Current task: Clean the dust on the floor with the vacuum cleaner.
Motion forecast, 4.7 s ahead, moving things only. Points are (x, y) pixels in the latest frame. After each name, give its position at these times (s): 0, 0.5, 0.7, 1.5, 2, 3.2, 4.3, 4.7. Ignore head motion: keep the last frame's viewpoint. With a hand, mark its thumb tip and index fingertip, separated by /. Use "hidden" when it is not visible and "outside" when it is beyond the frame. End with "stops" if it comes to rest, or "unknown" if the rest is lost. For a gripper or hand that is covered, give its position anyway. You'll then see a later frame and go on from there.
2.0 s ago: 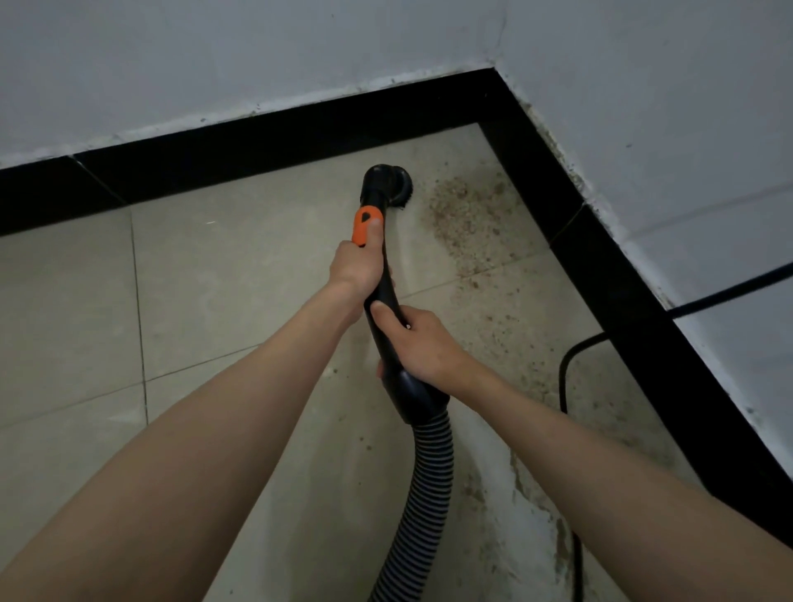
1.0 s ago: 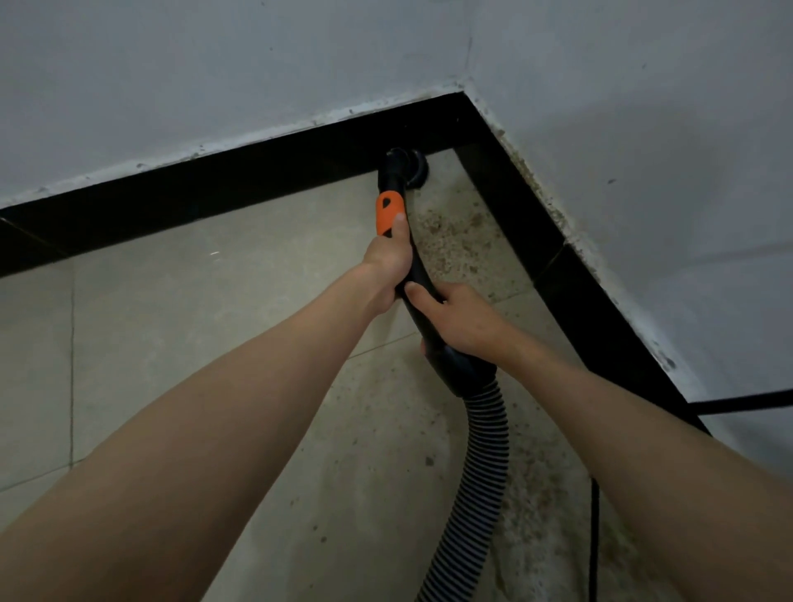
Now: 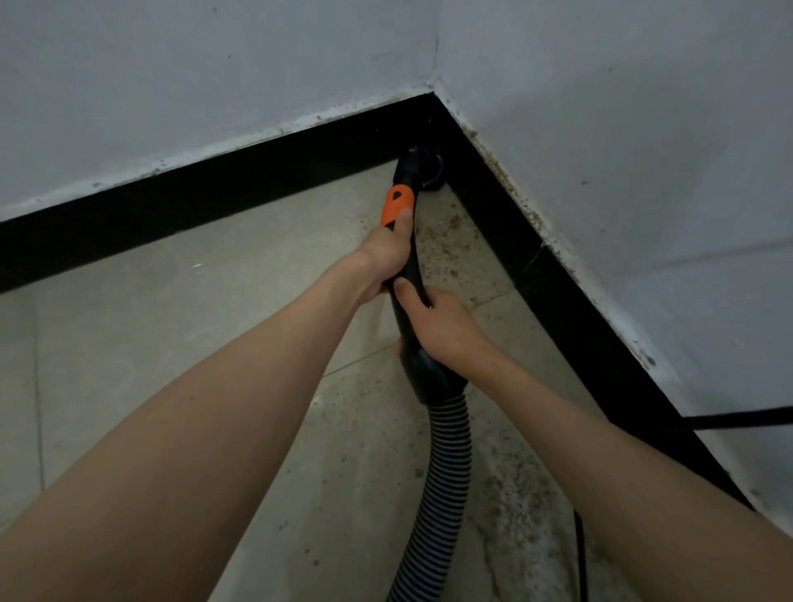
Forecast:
black and orange vacuum wand with hose: (410, 273) (405, 295) (408, 308) (431, 392) (424, 396) (377, 314) (436, 438) (419, 415)
left hand: (407, 209)/(409, 243) (404, 225)/(413, 271) (410, 239)/(420, 286) (441, 315)/(442, 363) (435, 315)/(436, 360) (382, 247)/(382, 287) (464, 363)/(461, 395) (426, 325)/(433, 370)
right hand: (394, 276)/(394, 309) (385, 296)/(393, 335) (387, 311)/(394, 351) (409, 400)/(412, 445) (400, 407)/(404, 453) (358, 323)/(361, 352) (426, 459)/(406, 500) (411, 432)/(386, 468)

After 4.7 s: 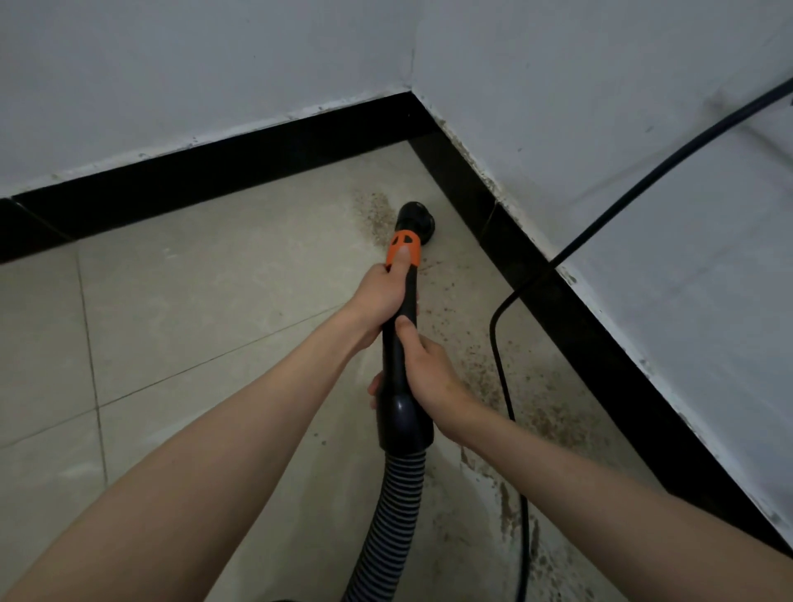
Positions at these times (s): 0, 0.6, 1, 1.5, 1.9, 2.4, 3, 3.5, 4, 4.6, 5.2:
black and orange vacuum wand with hose: (403, 310) (354, 233) (361, 227) (369, 231) (378, 247) (394, 270) (400, 284) (409, 301) (416, 322) (425, 347) (426, 345)
left hand: (407, 245)/(413, 284) (346, 174)/(353, 208) (351, 174)/(364, 205) (358, 177)/(369, 206) (358, 189)/(359, 216) (370, 210)/(367, 239) (382, 225)/(392, 257) (397, 239)/(403, 272) (407, 255)/(412, 290) (411, 276)/(414, 309) (415, 278)/(421, 308)
right hand: (397, 318)/(379, 347) (341, 232)/(341, 261) (348, 226)/(351, 256) (362, 232)/(358, 260) (376, 244)/(374, 274) (390, 268)/(388, 298) (390, 289)/(389, 320) (398, 306)/(394, 337) (406, 326)/(401, 357) (415, 351)/(406, 386) (417, 353)/(409, 387)

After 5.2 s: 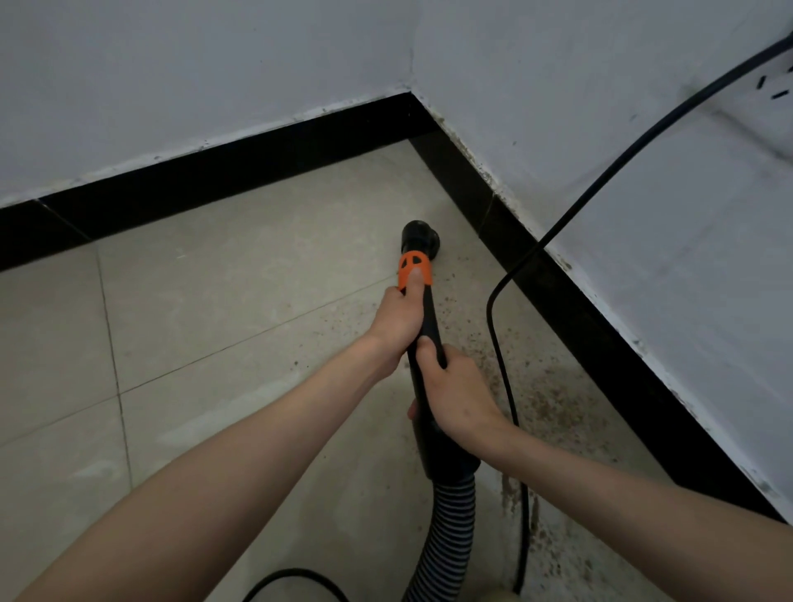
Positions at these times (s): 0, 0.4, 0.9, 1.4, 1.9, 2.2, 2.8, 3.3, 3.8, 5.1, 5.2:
black and orange vacuum wand with hose: (428, 329) (407, 329) (413, 347) (411, 287) (384, 223) (395, 214) (388, 219) (294, 285) (313, 375) (198, 581) (212, 589)
left hand: (416, 265)/(422, 296) (391, 268)/(403, 301) (400, 282)/(412, 317) (406, 228)/(406, 260) (373, 170)/(370, 196) (387, 162)/(388, 187) (381, 167)/(376, 191) (292, 225)/(298, 255) (325, 299)/(326, 326) (231, 473)/(240, 495) (264, 482)/(257, 506)
right hand: (418, 334)/(411, 368) (395, 335)/(394, 371) (397, 352)/(398, 384) (400, 290)/(392, 318) (379, 225)/(375, 249) (388, 213)/(386, 237) (382, 221)/(376, 242) (283, 289)/(278, 315) (298, 380)/(285, 409) (489, 407)/(506, 400) (495, 384)/(533, 359)

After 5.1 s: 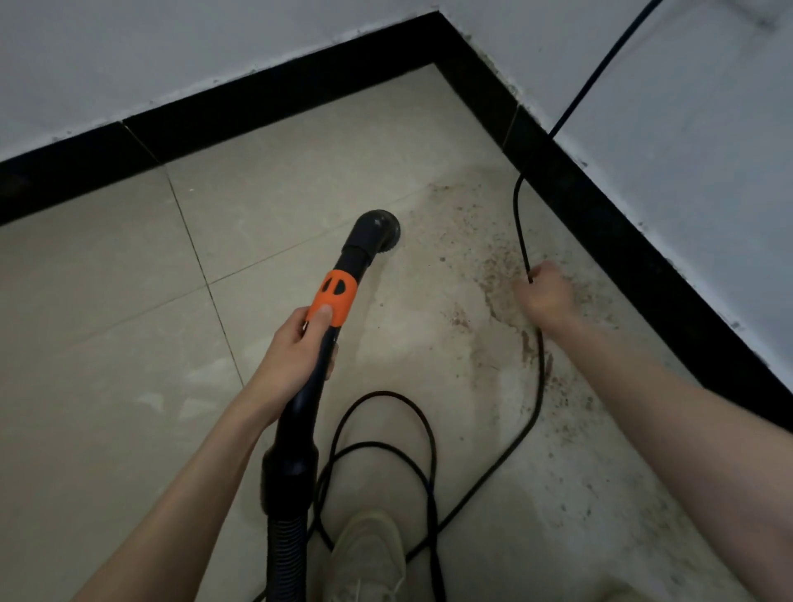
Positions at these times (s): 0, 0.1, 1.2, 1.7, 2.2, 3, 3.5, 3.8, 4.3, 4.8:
black and orange vacuum wand with hose: (312, 372) (323, 376) (300, 418) (318, 435) (303, 321) (387, 350) (395, 326) (385, 277) (460, 252) (518, 250)
black power cord: (540, 341) (540, 341) (384, 271) (369, 289) (474, 300) stops
left hand: (328, 303)/(334, 322) (352, 309)/(346, 329) (313, 298)/(300, 315) (352, 356)/(337, 369) (311, 219)/(308, 246) (343, 294)/(354, 309) (361, 270)/(378, 293) (358, 221)/(368, 246) (456, 197)/(457, 226) (522, 201)/(511, 227)
right hand: (514, 278)/(528, 277) (519, 263)/(551, 246) (405, 263)/(399, 268) (384, 280)/(377, 303) (356, 349)/(346, 394) (419, 383)/(443, 400) (406, 356)/(428, 365) (389, 298)/(402, 314) (456, 278)/(468, 296) (512, 268)/(517, 285)

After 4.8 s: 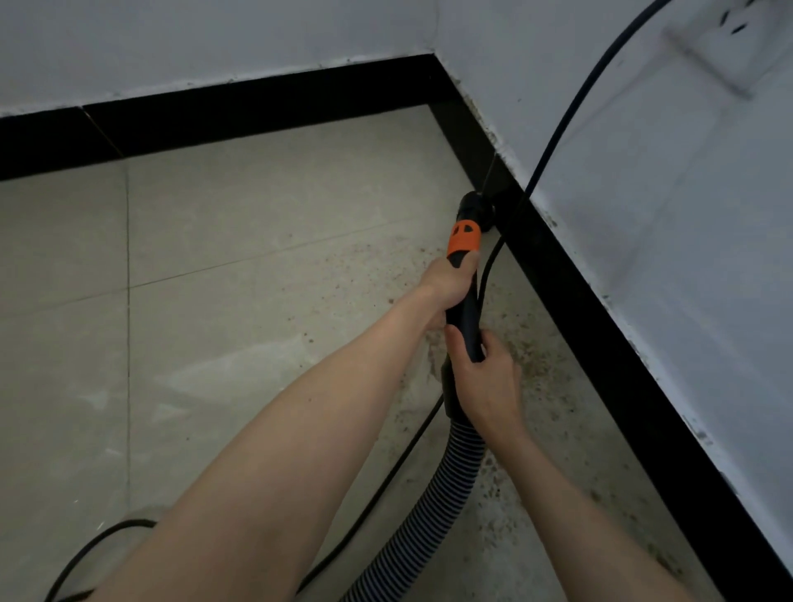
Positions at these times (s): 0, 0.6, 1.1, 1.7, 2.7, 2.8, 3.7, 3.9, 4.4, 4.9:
black and orange vacuum wand with hose: (463, 304) (451, 327) (380, 341) (324, 381) (290, 461) (294, 454) (340, 390) (354, 379) (409, 350) (464, 338)
left hand: (476, 251)/(465, 278) (464, 262)/(447, 283) (380, 275)/(370, 297) (301, 305)/(319, 331) (265, 379)/(287, 404) (270, 374)/(293, 402) (322, 317)/(324, 342) (334, 307)/(333, 334) (399, 282)/(396, 311) (465, 271)/(460, 306)
right hand: (449, 324)/(452, 344) (446, 337)/(428, 366) (370, 360)/(365, 399) (311, 423)/(323, 462) (266, 502)/(292, 526) (267, 491)/(298, 522) (310, 410)/(334, 437) (327, 397)/(347, 424) (386, 361)/(400, 388) (444, 342)/(454, 370)

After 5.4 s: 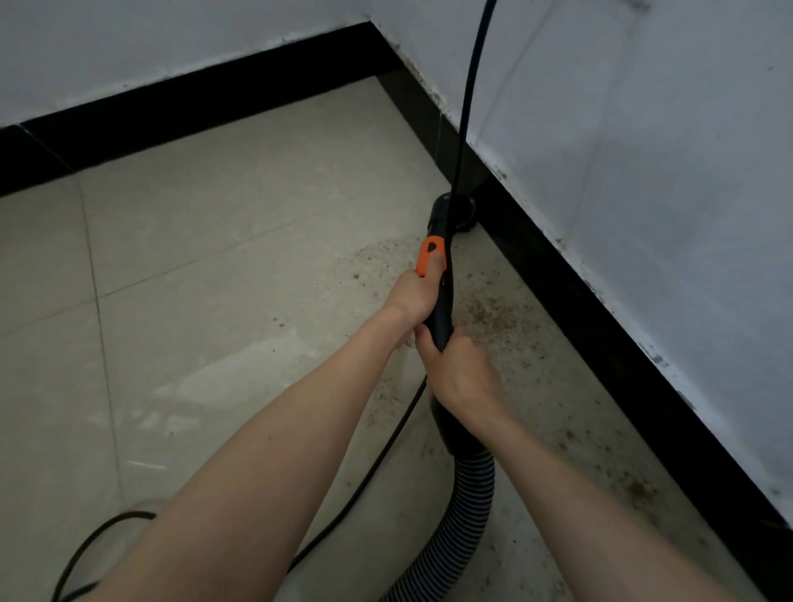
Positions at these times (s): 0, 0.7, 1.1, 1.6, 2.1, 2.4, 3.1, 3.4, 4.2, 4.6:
black and orange vacuum wand with hose: (440, 314) (426, 325) (384, 347) (339, 394) (302, 431) (232, 434) (336, 524) (386, 492) (345, 408) (331, 400)
left hand: (440, 248)/(440, 290) (429, 259)/(428, 286) (382, 279)/(375, 304) (325, 331)/(336, 351) (277, 366)/(301, 385) (213, 379)/(223, 398) (313, 459)/(325, 485) (367, 417)/(381, 437) (329, 346)/(347, 372) (324, 322)/(334, 353)
right hand: (415, 323)/(436, 349) (414, 323)/(402, 373) (368, 351)/(365, 404) (319, 413)/(328, 473) (280, 455)/(304, 509) (215, 456)/(248, 495) (328, 568)/outside (366, 525)/(389, 568) (318, 428)/(336, 464) (305, 425)/(332, 457)

